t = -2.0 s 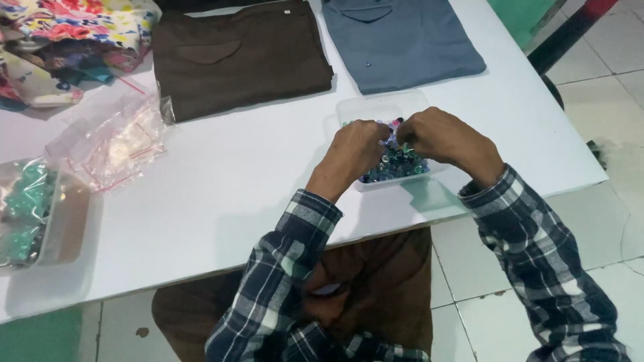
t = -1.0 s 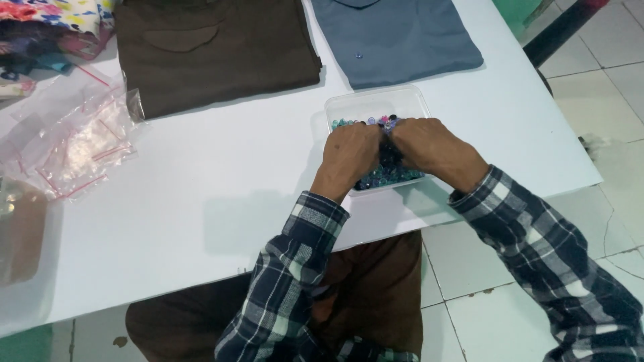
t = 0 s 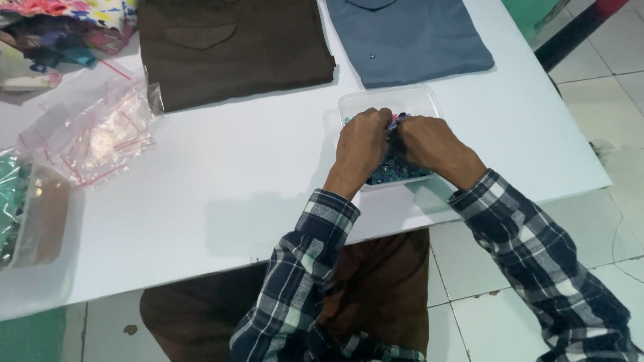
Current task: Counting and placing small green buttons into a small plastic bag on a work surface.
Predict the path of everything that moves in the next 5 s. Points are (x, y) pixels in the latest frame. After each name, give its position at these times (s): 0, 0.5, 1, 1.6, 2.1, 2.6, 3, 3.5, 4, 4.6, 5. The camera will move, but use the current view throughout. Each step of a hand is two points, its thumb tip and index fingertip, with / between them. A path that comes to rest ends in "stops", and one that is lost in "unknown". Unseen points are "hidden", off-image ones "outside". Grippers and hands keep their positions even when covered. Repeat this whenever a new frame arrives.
small bunch of green buttons: hidden hidden hidden hidden hidden hidden hidden hidden hidden (404, 126) (317, 149)
left hand: (379, 130)/(387, 122) (382, 124)/(387, 113) (394, 133)/(404, 114) (389, 142)/(405, 124) (391, 131)/(400, 117) (392, 135)/(400, 128) (389, 136)/(397, 124) (386, 135)/(394, 123) (389, 135)/(397, 120) (400, 131)/(403, 118) (318, 154)/(314, 148)
right hand: (410, 143)/(409, 140) (403, 144)/(401, 141) (416, 130)/(406, 126) (427, 133)/(417, 126) (413, 133)/(409, 128) (412, 137)/(403, 130) (419, 146)/(416, 140) (419, 135)/(417, 134) (411, 129)/(401, 119) (413, 127)/(405, 110) (327, 150)/(316, 144)

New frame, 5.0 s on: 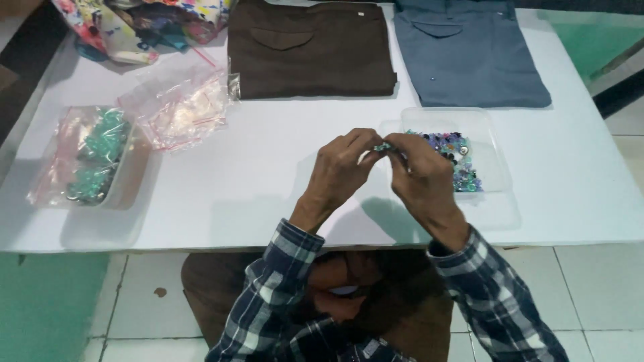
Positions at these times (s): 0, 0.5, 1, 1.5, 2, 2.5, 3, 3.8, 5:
small bunch of green buttons: (381, 147) (325, 146) stops
left hand: (381, 152)/(380, 145) (319, 151)/(320, 145) (320, 153)/(321, 138) (315, 148)/(321, 138) (316, 148)/(319, 138) (316, 146)/(319, 139) (316, 147)/(318, 136) (451, 140)/(455, 140) (436, 141)/(446, 134)
right hand: (392, 149)/(385, 141) (329, 145)/(324, 139) (329, 147)/(326, 133) (331, 147)/(324, 132) (329, 148)/(328, 129) (327, 146)/(322, 130) (329, 146)/(327, 130) (474, 145)/(464, 135) (479, 145)/(464, 140)

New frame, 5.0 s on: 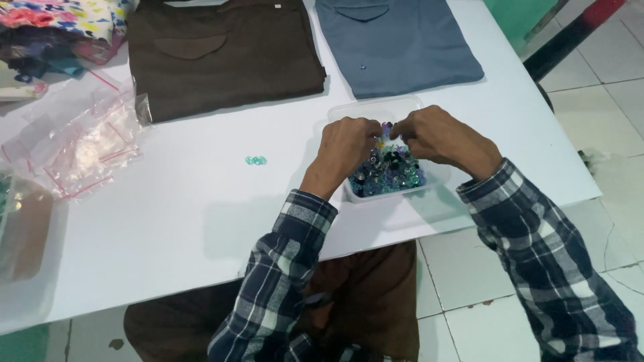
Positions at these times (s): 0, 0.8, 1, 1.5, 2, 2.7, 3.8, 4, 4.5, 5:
small bunch of green buttons: hidden hidden hidden hidden hidden (301, 195) (390, 145) (392, 129) hidden hidden
left hand: (369, 143)/(377, 134) (366, 144)/(377, 134) (372, 133)/(376, 130) (379, 137)/(383, 132) (383, 137)/(389, 125) (304, 204)/(299, 185) (389, 151)/(390, 137) (390, 135)/(395, 123) (376, 134)/(383, 128) (371, 137)/(372, 135)
right hand: (409, 143)/(395, 138) (405, 145)/(402, 142) (410, 145)/(406, 137) (414, 141)/(405, 128) (403, 137)/(398, 126) (312, 201)/(307, 195) (398, 155)/(394, 140) (402, 141)/(390, 117) (404, 144)/(390, 129) (402, 139)/(406, 140)

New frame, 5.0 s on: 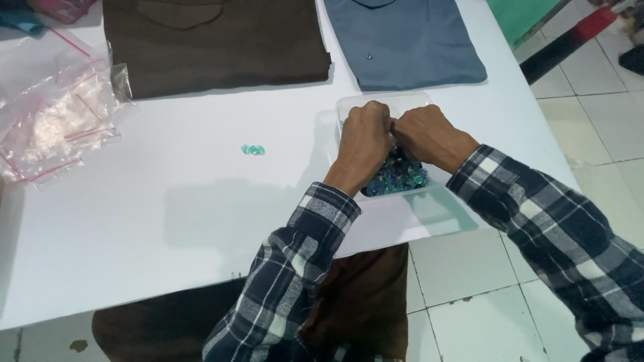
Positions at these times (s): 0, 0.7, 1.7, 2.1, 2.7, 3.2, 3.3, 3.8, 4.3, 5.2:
small bunch of green buttons: hidden hidden hidden (401, 113) (320, 147) (252, 176) (253, 173) (254, 174) (253, 165) (246, 165)
left hand: (383, 132)/(384, 130) (378, 128)/(389, 126) (387, 120)/(392, 111) (394, 118)/(398, 108) (388, 128)/(390, 129) (251, 179)/(253, 174) (248, 175)/(251, 172) (249, 178)/(242, 161) (250, 168)/(241, 147) (238, 170)/(241, 151)
right hand: (409, 136)/(413, 137) (409, 134)/(396, 120) (409, 111)/(406, 115) (410, 112)/(403, 108) (388, 122)/(388, 113) (262, 176)/(260, 167) (263, 172)/(260, 164) (261, 178)/(264, 154) (260, 170)/(263, 149) (256, 165)/(251, 148)

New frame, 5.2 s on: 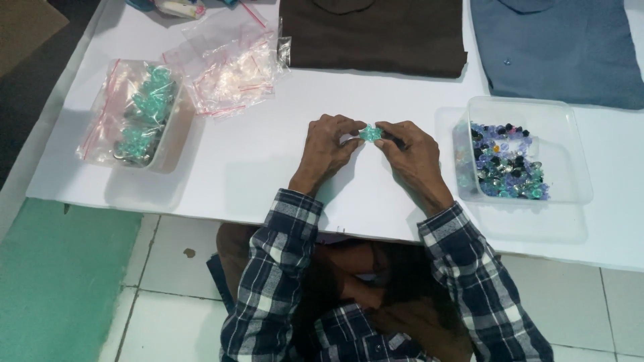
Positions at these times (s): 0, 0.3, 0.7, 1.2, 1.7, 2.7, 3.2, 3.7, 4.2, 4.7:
left hand: (358, 141)/(366, 125) (357, 140)/(364, 125) (362, 143)/(361, 116) (363, 144)/(364, 121) (399, 126)/(393, 108) (502, 162)/(505, 157) (494, 156)/(510, 140) (522, 146)/(529, 134) (513, 143)/(518, 138) (509, 131)/(518, 123)
right hand: (379, 139)/(378, 124) (373, 137)/(369, 121) (374, 142)/(373, 122) (374, 138)/(372, 120) (402, 145)/(401, 124) (543, 143)/(532, 133) (530, 156)/(524, 155) (540, 145)/(519, 147) (537, 162)/(519, 159) (534, 158)/(528, 153)

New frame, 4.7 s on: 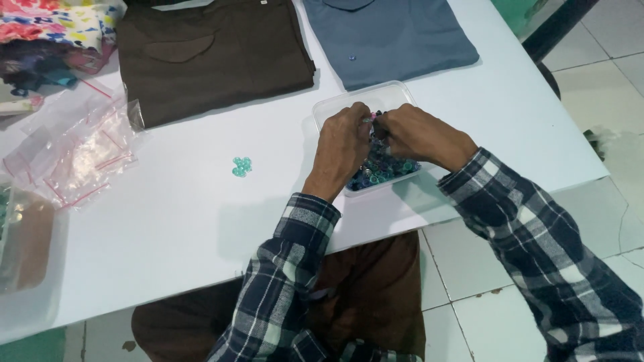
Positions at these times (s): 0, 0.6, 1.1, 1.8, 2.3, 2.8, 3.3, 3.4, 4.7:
small green button: hidden hidden hidden (266, 190) (251, 181) (248, 179) stops
left hand: (363, 126)/(368, 116) (362, 124)/(366, 111) (369, 133)/(368, 124) (243, 193)/(237, 185) (239, 190)/(236, 181) (239, 188)/(233, 181) (236, 188)/(232, 183) (236, 186)/(232, 184) (232, 184)/(229, 182)
right hand: (394, 142)/(391, 138) (397, 136)/(391, 133) (390, 133)/(387, 134) (269, 193)/(264, 188) (251, 183)/(252, 171) (249, 182)/(250, 169) stops

